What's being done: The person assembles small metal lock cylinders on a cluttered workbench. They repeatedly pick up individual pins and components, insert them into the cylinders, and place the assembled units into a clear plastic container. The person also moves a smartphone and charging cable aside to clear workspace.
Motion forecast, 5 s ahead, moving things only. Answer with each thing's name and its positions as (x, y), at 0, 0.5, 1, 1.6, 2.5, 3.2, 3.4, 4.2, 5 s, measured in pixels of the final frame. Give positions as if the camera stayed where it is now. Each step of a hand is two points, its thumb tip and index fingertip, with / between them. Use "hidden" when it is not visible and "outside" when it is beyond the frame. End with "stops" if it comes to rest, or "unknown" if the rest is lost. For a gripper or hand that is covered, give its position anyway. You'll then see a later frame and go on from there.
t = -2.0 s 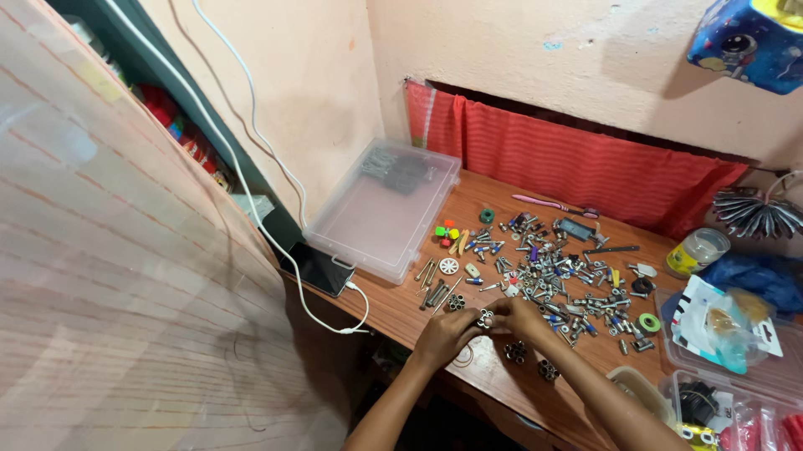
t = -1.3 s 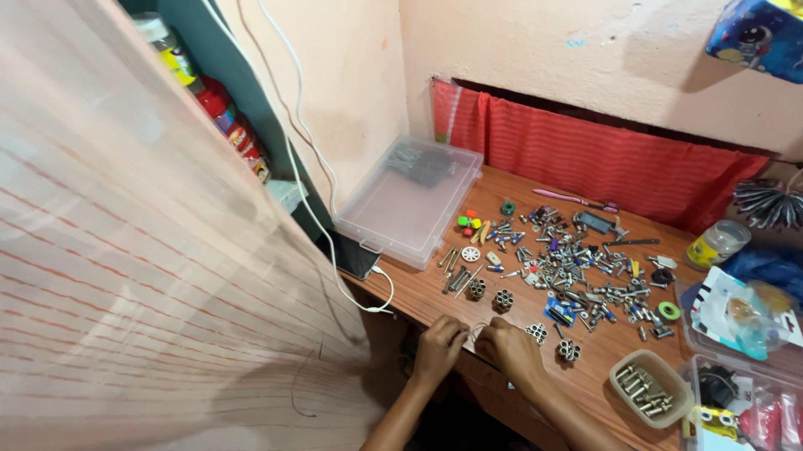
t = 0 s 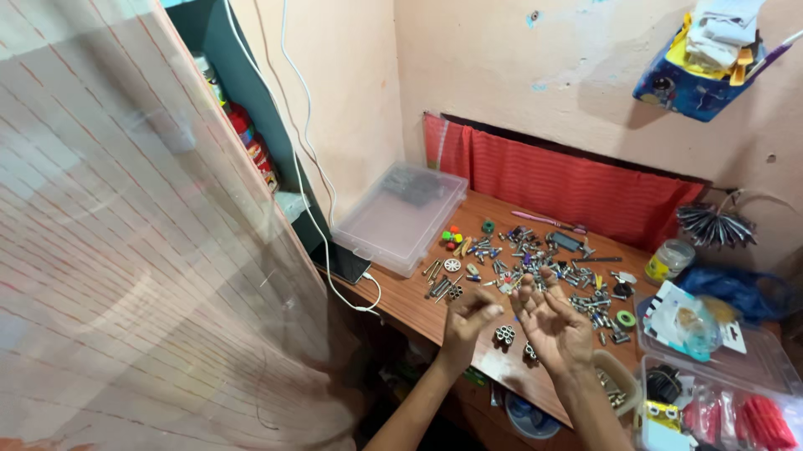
thin rubber band: (508, 301) (534, 302) (515, 306) (531, 313) (504, 323) (500, 331) (500, 333) (498, 334) hidden
left hand: (497, 309)/(496, 311) (529, 304)/(529, 292) (507, 313)/(507, 300) (523, 313)/(515, 319) (496, 326)/(495, 330) (493, 338)/(493, 325) (492, 335)/(494, 324) (489, 333)/(493, 330) (491, 345)/(493, 330)
right hand: (547, 293)/(544, 268) (537, 317)/(551, 263) (563, 330)/(548, 259) (545, 317)/(536, 286) (521, 330)/(510, 316) (523, 336)/(507, 322) (523, 339)/(503, 321) stops

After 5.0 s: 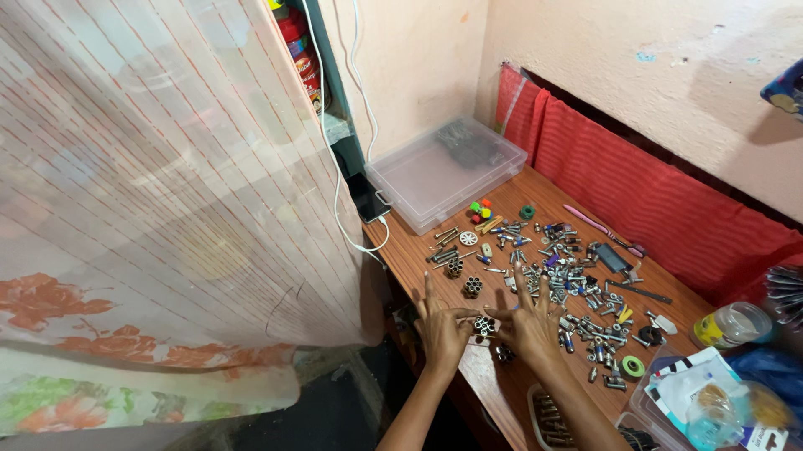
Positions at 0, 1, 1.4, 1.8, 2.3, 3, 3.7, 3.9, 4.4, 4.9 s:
bundle of metal cylinders: (483, 326) (483, 326) (482, 322) (483, 322) (481, 322) (483, 324) (484, 319) (484, 315) (480, 299) (465, 279)
left hand: (465, 327)/(473, 313) (472, 328)/(473, 317) (470, 321)/(475, 312) (470, 317)/(475, 309) (473, 315)/(478, 309) (481, 314)/(481, 311) (475, 318)/(475, 310) (476, 318)/(473, 307) (441, 309)/(440, 304) (438, 311)/(440, 306)
right hand: (501, 339)/(490, 313) (499, 339)/(489, 314) (496, 325)/(488, 312) (498, 322)/(487, 315) (487, 318)/(487, 317) (493, 318)/(499, 323) (483, 333)/(481, 307) (482, 326)/(492, 295) (472, 314)/(496, 292) (456, 292)/(489, 278)

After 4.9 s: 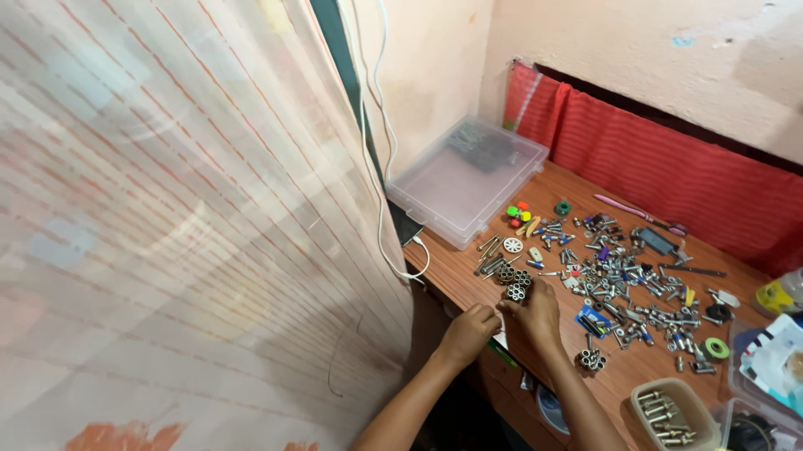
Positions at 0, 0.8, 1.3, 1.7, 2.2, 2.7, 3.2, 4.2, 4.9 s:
bundle of metal cylinders: (591, 361) (591, 361) (591, 361) (591, 361) (591, 379) (594, 371) (573, 355) stops
thin rubber band: (497, 321) (560, 349) (640, 339) (639, 359) (620, 370) (616, 366) (592, 361) hidden hidden
left hand: (496, 330)/(497, 325) (549, 340)/(548, 346) (608, 375)/(624, 357) (642, 375)/(646, 361) (616, 375)/(621, 366) (588, 389)/(604, 389) (561, 385)/(573, 377) (569, 374)/(568, 364) (576, 369)/(568, 352)
right hand: (504, 305)/(534, 285) (571, 355)/(567, 356) (681, 354)/(673, 313) (630, 386)/(625, 354) (621, 389)/(595, 372) (632, 369)/(612, 358) (605, 371)/(583, 339) (579, 362)/(566, 345) (582, 367)/(581, 352)

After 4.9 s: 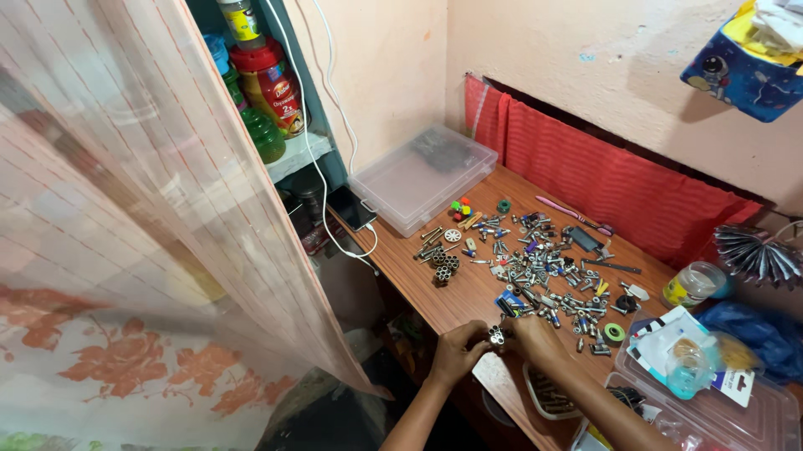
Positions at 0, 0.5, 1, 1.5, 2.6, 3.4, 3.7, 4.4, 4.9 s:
left hand: (490, 344)/(485, 329) (492, 347)/(493, 331) (492, 348)/(489, 332) (494, 336)/(490, 328) (495, 330)/(492, 325) (495, 331)/(492, 324) (494, 332)/(492, 323) (498, 343)/(490, 323) (495, 339)/(485, 310)
right hand: (504, 347)/(506, 334) (502, 347)/(509, 330) (502, 346)/(505, 330) (501, 343)/(507, 331) (515, 333)/(512, 326) (511, 339)/(507, 327) (507, 330)/(503, 322) (498, 329)/(497, 321) (505, 316)/(501, 302)

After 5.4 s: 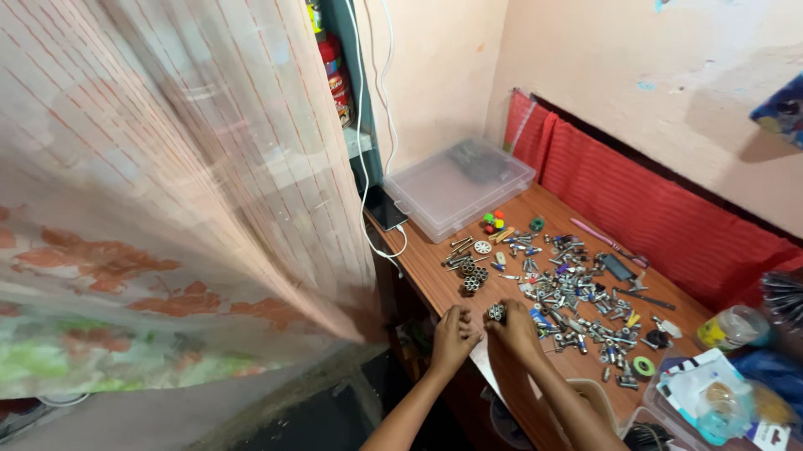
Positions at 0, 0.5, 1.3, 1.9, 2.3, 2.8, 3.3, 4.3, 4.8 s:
bundle of metal cylinders: (469, 287) (465, 284) (459, 285) (459, 285) (459, 285) (459, 282) (474, 252) (515, 177) (446, 159)
bundle of metal cylinders: (497, 312) (486, 297) (465, 289) (465, 289) (467, 287) (470, 288) (485, 256) (525, 179) (455, 161)
clear plastic box with hinged lid: (459, 187) (459, 187) (446, 181) (448, 176) (443, 183) (442, 179) (442, 179) (453, 148) (435, 111)
left hand: (481, 338)/(468, 312) (468, 309)/(461, 265) (440, 240)/(441, 225) (438, 221)/(438, 215) (432, 242)/(435, 233) (459, 296)/(461, 276) (471, 264)/(478, 248) (465, 153)/(468, 153) (403, 123)/(406, 103)
right hand: (489, 325)/(504, 303) (472, 315)/(498, 278) (463, 269)/(481, 256) (466, 265)/(480, 250) (458, 307)/(492, 276) (469, 301)/(498, 285) (483, 275)/(492, 259) (514, 196)/(520, 182) (446, 178)/(455, 168)

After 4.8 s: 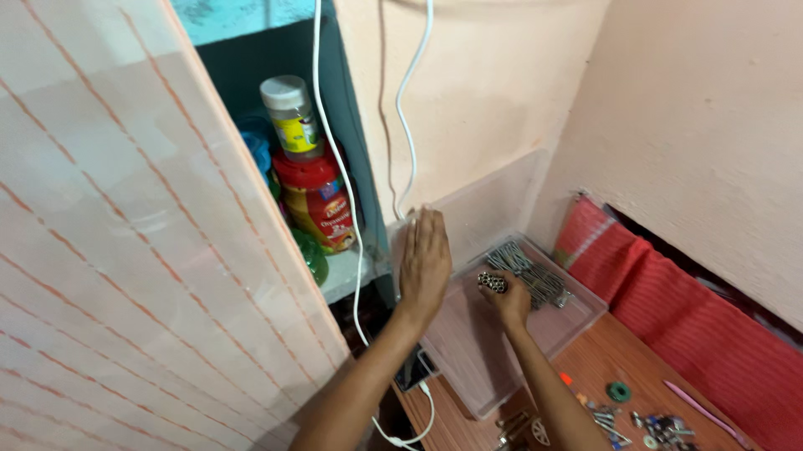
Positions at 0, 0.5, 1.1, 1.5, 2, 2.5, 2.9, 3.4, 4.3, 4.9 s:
bundle of metal cylinders: outside outside outside outside outside outside outside (471, 334) (446, 336) (428, 338)
bundle of metal cylinders: (486, 279) (454, 282) (412, 313) stops
bundle of metal cylinders: (498, 286) (466, 284) (443, 303) (434, 311) (426, 318) (418, 325) stops
clear plastic box with hinged lid: (474, 225) (465, 215) (475, 214) (477, 214) (498, 243) (503, 310) (500, 304) (495, 249) (505, 271) (504, 313)
left hand: (432, 244)/(436, 219) (422, 254)/(432, 231) (426, 273)/(427, 274) (428, 281)/(432, 277) (440, 305)/(452, 292) (482, 408)/(510, 399) (480, 396)/(505, 389) (444, 277)/(458, 263) (467, 327)/(476, 318) (486, 411)/(489, 411)
right hand: (481, 289)/(493, 274) (457, 297)/(458, 276) (442, 314)/(441, 293) (439, 324)/(439, 303) (488, 336)/(485, 319) outside/(548, 448) outside (466, 346)/(472, 324) (545, 381)/(545, 361) outside

